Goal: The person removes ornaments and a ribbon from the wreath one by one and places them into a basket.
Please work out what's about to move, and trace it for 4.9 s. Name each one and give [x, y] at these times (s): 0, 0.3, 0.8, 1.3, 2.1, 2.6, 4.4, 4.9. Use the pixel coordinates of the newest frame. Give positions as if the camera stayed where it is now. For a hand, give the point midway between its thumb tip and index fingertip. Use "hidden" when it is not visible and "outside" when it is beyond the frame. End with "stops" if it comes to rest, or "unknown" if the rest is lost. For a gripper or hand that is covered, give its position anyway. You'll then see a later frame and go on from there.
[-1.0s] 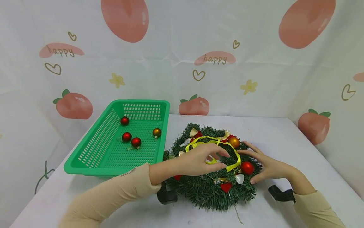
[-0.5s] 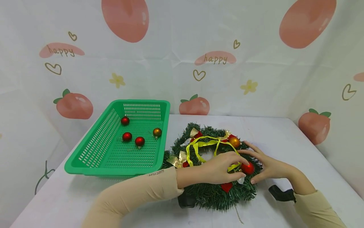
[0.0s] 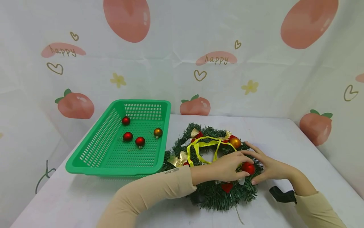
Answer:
red ball ornament: [249, 168] [249, 168] [248, 169] [245, 165] [219, 156] [197, 139] [144, 117] [145, 119]
left hand: [250, 170] [250, 171] [249, 170] [246, 166] [219, 157] [197, 140] [141, 116] [142, 118]

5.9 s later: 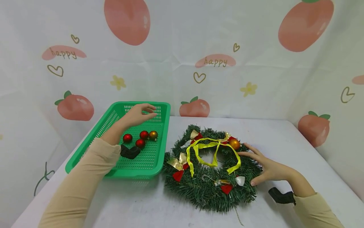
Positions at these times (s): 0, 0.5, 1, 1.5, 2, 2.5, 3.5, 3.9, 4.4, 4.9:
orange-gold ball ornament: [235, 144] [235, 144] [235, 144] [235, 144] [235, 143] [234, 143] [224, 141] [210, 142] [188, 134] [164, 125]
left hand: [154, 113] [192, 127] [226, 140] [235, 139] [236, 142] [234, 143] [224, 142] [209, 142] [186, 134] [161, 125]

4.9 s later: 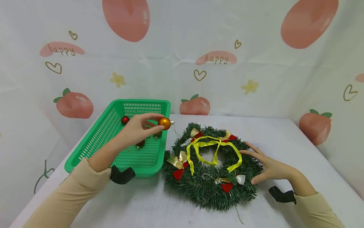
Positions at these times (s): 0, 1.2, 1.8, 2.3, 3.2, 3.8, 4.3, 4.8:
orange-gold ball ornament: [164, 124] [139, 115] [138, 115] [137, 115] [138, 122] [139, 125] [141, 127] [141, 127]
left hand: [161, 124] [137, 114] [135, 114] [134, 115] [134, 117] [157, 113] [184, 128] [203, 141]

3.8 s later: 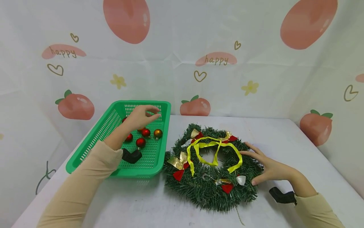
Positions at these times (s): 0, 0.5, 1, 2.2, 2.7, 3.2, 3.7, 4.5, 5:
yellow ribbon bow: [214, 146] [214, 146] [214, 146] [215, 147] [213, 147] [211, 143] [205, 140] [181, 117] [151, 94]
left hand: [157, 114] [184, 129] [203, 142] [200, 144] [200, 140] [201, 133] [194, 121] [169, 88] [133, 59]

